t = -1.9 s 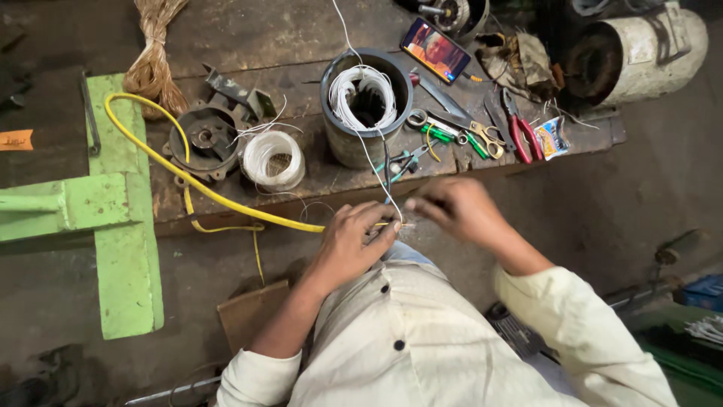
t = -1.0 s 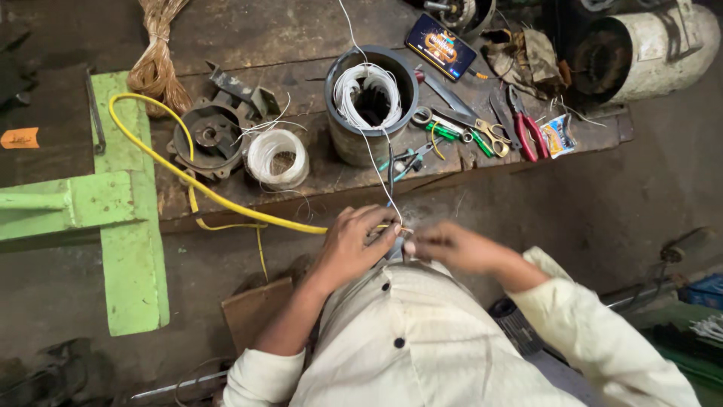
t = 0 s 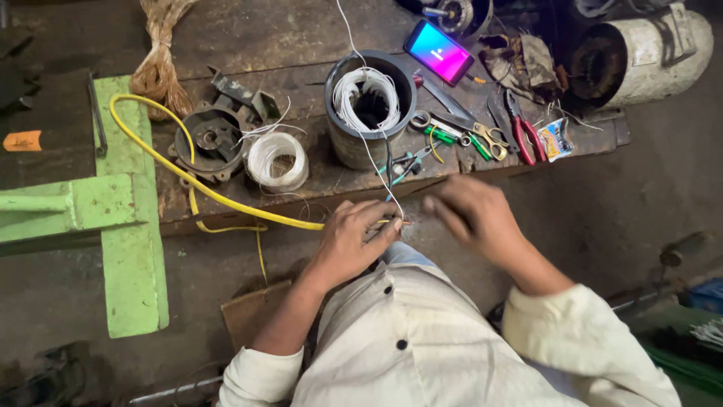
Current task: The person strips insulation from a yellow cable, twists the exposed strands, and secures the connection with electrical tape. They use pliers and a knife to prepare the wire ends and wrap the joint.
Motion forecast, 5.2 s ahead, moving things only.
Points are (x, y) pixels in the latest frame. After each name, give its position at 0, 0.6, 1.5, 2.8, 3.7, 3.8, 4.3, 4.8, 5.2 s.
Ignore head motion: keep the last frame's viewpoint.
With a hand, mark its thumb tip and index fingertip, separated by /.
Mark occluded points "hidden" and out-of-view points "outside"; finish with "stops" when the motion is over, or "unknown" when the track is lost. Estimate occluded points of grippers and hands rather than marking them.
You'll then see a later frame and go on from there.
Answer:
yellow cable: (211, 193) (205, 191) (207, 189) (207, 194) (207, 192) (207, 191) (198, 202) (206, 196) (205, 203)
teal-handled long-nose pliers: (409, 163) (409, 163) (409, 163) (409, 163) (409, 163) (409, 163) (409, 163) (429, 158) (466, 188)
thin white lead wire: (382, 180) (377, 173) (378, 171) (376, 178) (374, 177) (375, 174) (357, 181) stops
left hand: (398, 228)/(395, 218) (394, 221)/(391, 209) (393, 219)/(390, 208) (390, 226)/(388, 214) (388, 221)/(389, 209) (388, 222)/(387, 210) (374, 235)/(370, 223) (384, 230)/(377, 209) (454, 219)/(431, 184)
right hand: (427, 219)/(434, 219) (407, 242)/(402, 239) (424, 240)/(425, 231) (411, 208)/(409, 225) (407, 221)/(400, 204) (409, 223)/(403, 209) (411, 203)/(408, 191) (396, 188)/(412, 163) (453, 223)/(453, 198)

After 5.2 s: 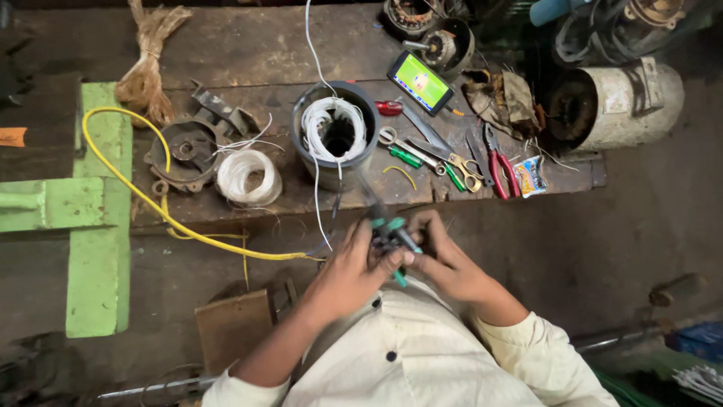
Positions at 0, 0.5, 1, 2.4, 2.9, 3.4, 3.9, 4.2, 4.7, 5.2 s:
teal-handled long-nose pliers: (384, 226) (231, 268) (308, 323) (307, 312) (310, 308) (309, 310) (305, 303) (309, 311) stops
red-handled combination pliers: (498, 162) (487, 147) (496, 139) (383, 253) (386, 252) (395, 256) (392, 258) (404, 260) (391, 251) (394, 252)
left hand: (396, 250)/(380, 215) (251, 278)/(266, 281) (318, 330)/(297, 318) (322, 306)/(307, 307) (321, 305)/(304, 296) (319, 307)/(302, 306) (319, 300)/(302, 304) (321, 305)/(304, 308) (323, 306)/(305, 311) (326, 306)/(310, 310)
right hand: (403, 252)/(407, 228) (486, 169)/(495, 157) (493, 153)/(499, 145) (403, 266)/(389, 242) (408, 266)/(386, 231) (418, 282)/(398, 244) (399, 268)/(395, 252) (426, 276)/(409, 248) (414, 267)/(406, 247) (417, 260)/(403, 244)

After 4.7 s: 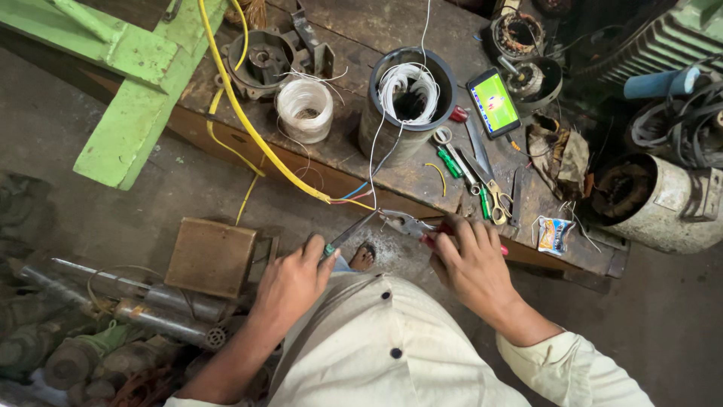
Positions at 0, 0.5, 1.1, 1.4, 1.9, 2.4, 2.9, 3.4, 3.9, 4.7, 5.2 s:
yellow cable: (242, 116) (242, 116) (242, 116) (242, 116) (242, 116) (242, 116) (242, 116) (242, 116) (226, 79) (235, 67) (237, 67)
teal-handled long-nose pliers: (334, 245) (337, 245) (338, 240) (338, 236) (339, 236) (324, 243) (380, 223) (459, 209) (480, 231) (426, 228) (431, 247)
red-handled combination pliers: (425, 232) (430, 234) (428, 250) (442, 251) (430, 232) (490, 221) (514, 195) (516, 203) stops
thin white lead wire: (372, 161) (372, 161) (372, 161) (372, 161) (372, 161) (372, 161) (372, 161) (372, 161) (361, 144) (362, 118) (361, 119)
left hand: (335, 255)/(316, 252) (340, 255)/(323, 252) (338, 251)/(322, 246) (339, 250)/(322, 247) (340, 248)/(325, 246) (320, 262)/(305, 253) (371, 245)/(360, 231) (419, 267)/(429, 231) (358, 215)/(368, 198) (380, 187)/(382, 177) (385, 184)/(384, 177)
right hand: (433, 260)/(438, 237) (440, 254)/(436, 233) (432, 252)/(434, 265) (446, 280)/(444, 252) (437, 254)/(442, 237) (488, 235)/(494, 228) (496, 204)/(503, 196) (457, 230)/(448, 199) (460, 248)/(477, 225) (414, 246)/(420, 224) (408, 259)/(428, 235)

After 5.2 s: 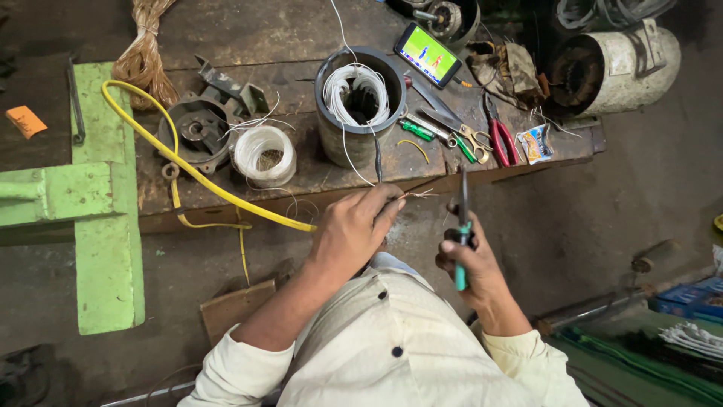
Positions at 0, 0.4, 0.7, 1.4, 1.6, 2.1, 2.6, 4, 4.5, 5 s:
yellow cable: (203, 181) (198, 183) (197, 183) (200, 187) (202, 186) (201, 187) (201, 188) (218, 180) (232, 179) (222, 161)
teal-handled long-nose pliers: (463, 228) (445, 232) (433, 250) (414, 210) (413, 209) (414, 214) (412, 213) (487, 130) stops
thin white lead wire: (348, 158) (345, 157) (343, 158) (346, 162) (348, 162) (351, 161) (348, 160) (359, 163) (375, 148) (391, 150)
left hand: (400, 204)/(395, 197) (395, 202)/(391, 187) (392, 201)/(390, 189) (394, 207)/(393, 197) (395, 208)/(394, 196) (395, 211)/(396, 201) (392, 214)/(392, 201) (381, 217)/(365, 205) (382, 196)/(373, 188) (367, 188)/(374, 192)
right hand: (445, 247)/(448, 212) (430, 251)/(432, 225) (420, 257)/(420, 242) (399, 220)/(403, 195) (399, 219)/(402, 194) (397, 215)/(400, 200) (397, 215)/(401, 202) (404, 184)/(390, 164) (369, 149)/(351, 156) (394, 150)/(377, 151)

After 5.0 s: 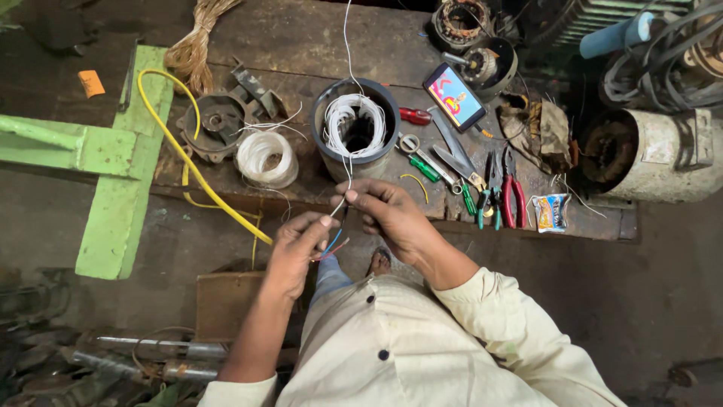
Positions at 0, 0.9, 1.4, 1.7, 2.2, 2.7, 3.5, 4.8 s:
yellow cable: (193, 170) (176, 177) (167, 186) (164, 191) (156, 200) (158, 198) (152, 197) (120, 198)
black electrical tape roll: (409, 144) (410, 146) (353, 232) (321, 226) (300, 237) (286, 246) (257, 234) (246, 256)
thin white lead wire: (345, 194) (338, 194) (328, 195) (318, 192) (316, 197) (329, 189) (323, 180) (307, 194)
left hand: (326, 222)/(335, 227) (309, 250)/(307, 237) (300, 246)/(294, 243) (294, 247)/(288, 240) (289, 249)/(285, 232) (297, 253)/(288, 243) (295, 241)/(288, 236) (284, 244)/(279, 236)
right hand: (352, 195)/(341, 191) (413, 153)/(414, 141) (368, 243)/(367, 234) (329, 236)/(332, 230) (316, 251)/(319, 237) (317, 261)/(313, 232) (333, 229)/(327, 198) (323, 226)/(332, 218)

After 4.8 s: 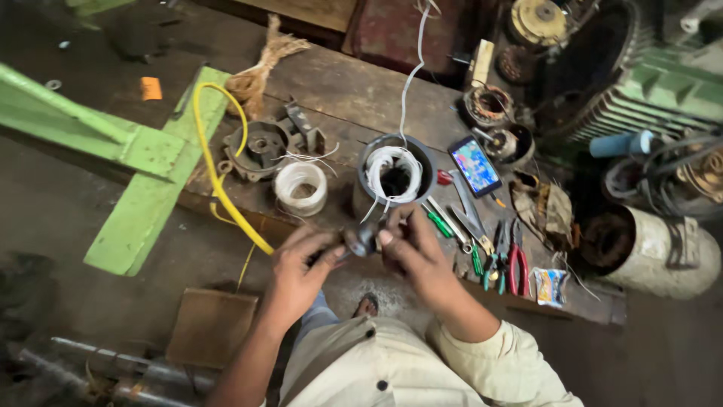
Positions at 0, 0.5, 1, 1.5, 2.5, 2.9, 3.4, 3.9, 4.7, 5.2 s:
yellow cable: (212, 175) (216, 178) (221, 182) (215, 181) (214, 174) (224, 178) (229, 172) (243, 173) (238, 177) (241, 179)
black electrical tape roll: (361, 239) (324, 240) (306, 239) (321, 226) (393, 240) (404, 266) (416, 222) (426, 223) stops
brass-handled scissors: (481, 239) (481, 239) (481, 239) (481, 239) (481, 239) (481, 239) (481, 239) (476, 227) (525, 221) (480, 229)
left hand: (342, 249)/(336, 241) (345, 238)/(337, 236) (350, 232)/(344, 238) (351, 236)/(341, 241) (351, 231)/(349, 225) (349, 227)/(347, 235) (349, 237)/(349, 234) (339, 247)/(338, 237) (363, 268)/(364, 260) (402, 272)/(403, 265)
right hand: (382, 239)/(389, 234) (368, 241)/(376, 230) (370, 233)/(380, 226) (389, 222)/(388, 211) (352, 253)/(360, 234) (385, 309)/(370, 296) (412, 235)/(412, 215) (473, 235)/(483, 222) (532, 219)/(522, 214) (476, 237)/(484, 234)

